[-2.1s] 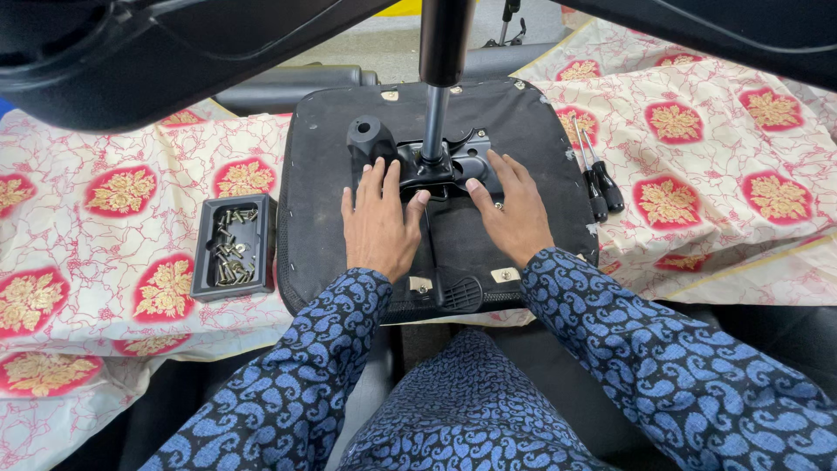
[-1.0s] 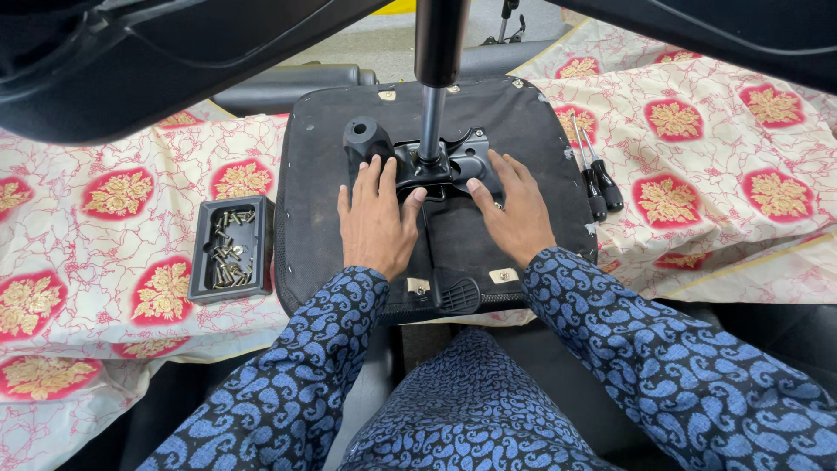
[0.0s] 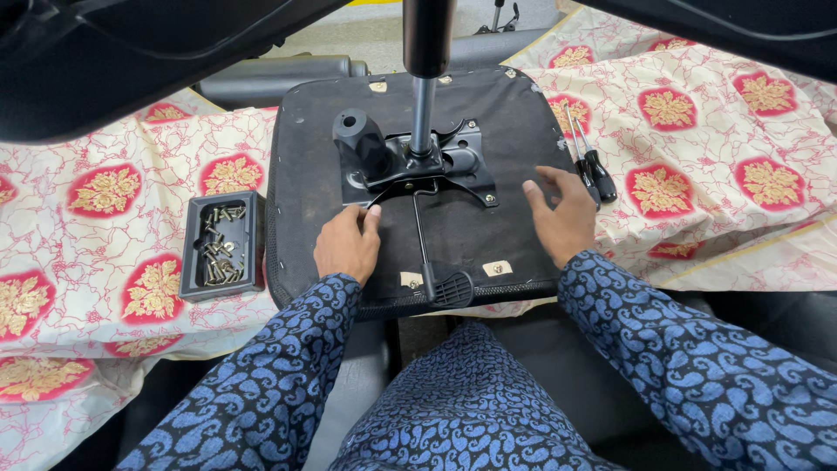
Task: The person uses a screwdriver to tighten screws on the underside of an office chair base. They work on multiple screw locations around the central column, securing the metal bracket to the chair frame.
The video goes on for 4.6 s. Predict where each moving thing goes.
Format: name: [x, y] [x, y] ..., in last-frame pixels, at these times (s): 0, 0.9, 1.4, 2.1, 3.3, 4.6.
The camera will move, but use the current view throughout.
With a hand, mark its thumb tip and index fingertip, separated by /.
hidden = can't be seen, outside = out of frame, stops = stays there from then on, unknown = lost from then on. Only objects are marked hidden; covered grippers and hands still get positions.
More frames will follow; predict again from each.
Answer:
black-handled screwdriver: [596, 165] [596, 166] [611, 164] [527, 188] [502, 168] [523, 164]
left hand: [375, 208]/[368, 221] [374, 226]/[365, 236] [376, 224]/[367, 235] [420, 172]/[418, 185] [410, 197]/[408, 210] [399, 281]/[361, 208]
right hand: [529, 186]/[540, 169] [603, 199]/[595, 184] [620, 186]/[616, 174] [586, 162]/[566, 164] [534, 132]/[552, 125] [516, 155]/[551, 112]

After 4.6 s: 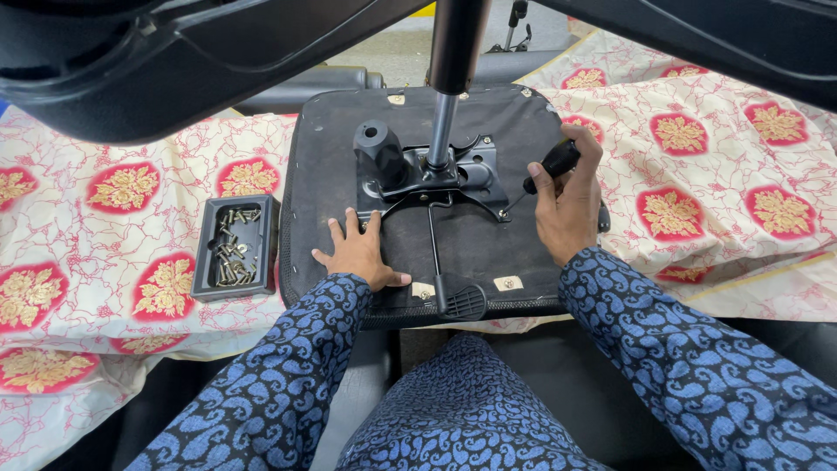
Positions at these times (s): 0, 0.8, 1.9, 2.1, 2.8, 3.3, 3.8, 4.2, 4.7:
right hand: [532, 167]/[570, 126] [555, 142]/[558, 119] [563, 146]/[566, 115] [547, 141]/[552, 122] [541, 134]/[553, 113] [555, 119]/[562, 107] [554, 125]/[559, 115] [566, 128]/[561, 103] [571, 133]/[575, 105]

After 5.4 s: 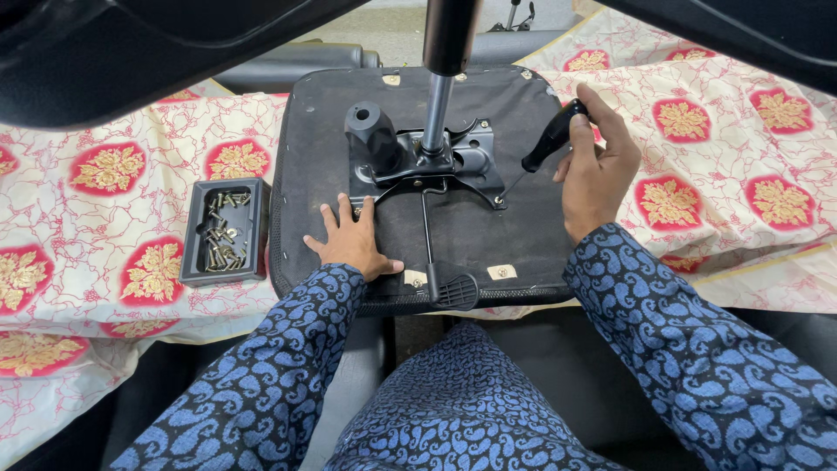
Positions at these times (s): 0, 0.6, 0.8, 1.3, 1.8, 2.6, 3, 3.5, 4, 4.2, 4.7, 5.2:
right hand: [575, 119]/[575, 89] [580, 117]/[573, 94] [559, 101]/[567, 88] [567, 99]/[571, 90] [576, 102]/[572, 99] [579, 94]/[584, 72] [565, 94]/[572, 78] [564, 91]/[568, 79] [580, 97]/[579, 78] [567, 96]/[576, 76] [562, 83]/[564, 85] [560, 91]/[564, 83]

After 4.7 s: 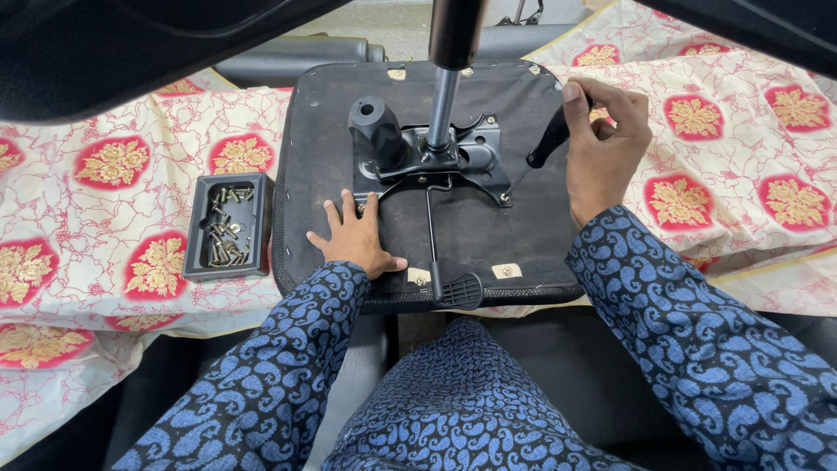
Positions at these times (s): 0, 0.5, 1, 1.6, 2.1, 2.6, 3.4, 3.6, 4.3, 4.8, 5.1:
right hand: [569, 80]/[571, 81] [567, 87]/[571, 80] [581, 98]/[579, 87] [573, 100]/[576, 86] [584, 102]/[586, 73] [587, 104]/[588, 87] [576, 97]/[579, 84] [583, 98]/[587, 77] [575, 100]/[575, 77] [582, 92]/[591, 69] [589, 93]/[592, 80]

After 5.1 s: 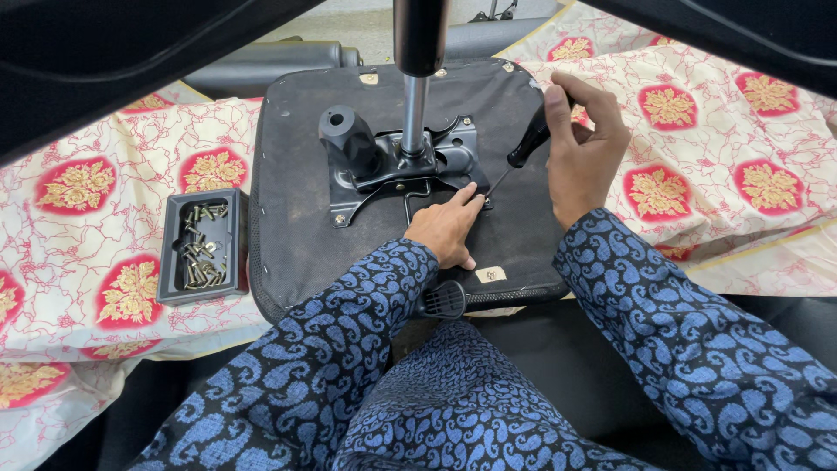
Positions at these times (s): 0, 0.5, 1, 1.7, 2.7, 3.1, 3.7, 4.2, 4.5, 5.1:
left hand: [468, 271]/[479, 192] [469, 273]/[479, 196] [470, 274]/[478, 196] [473, 273]/[481, 173] stops
right hand: [553, 93]/[555, 80] [552, 99]/[552, 82] [565, 97]/[554, 74] [543, 83]/[545, 74] [561, 93]/[557, 79] [546, 90]/[552, 63] [545, 91]/[554, 64] [534, 85]/[541, 64] [555, 93]/[545, 64] [564, 97]/[550, 73]

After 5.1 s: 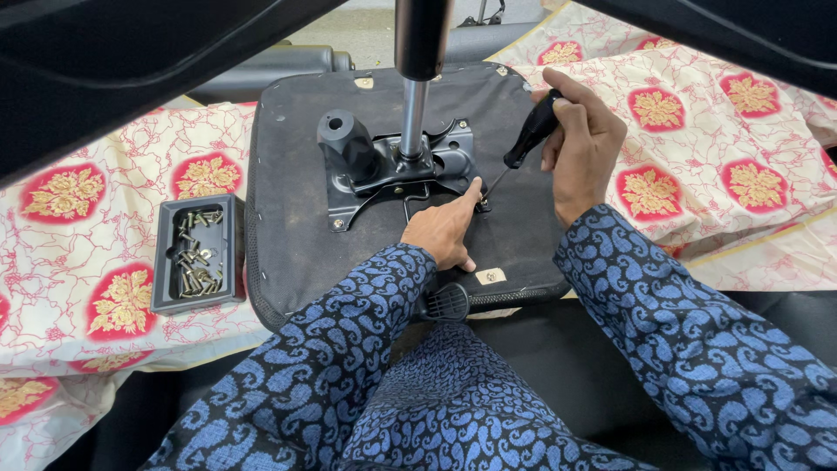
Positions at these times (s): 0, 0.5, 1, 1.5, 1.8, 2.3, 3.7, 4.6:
right hand: [561, 97]/[546, 74] [547, 91]/[553, 64] [541, 86]/[543, 68] [529, 81]/[533, 76] [553, 90]/[549, 63] [539, 86]/[545, 67] [558, 100]/[560, 73] [554, 96]/[550, 83]

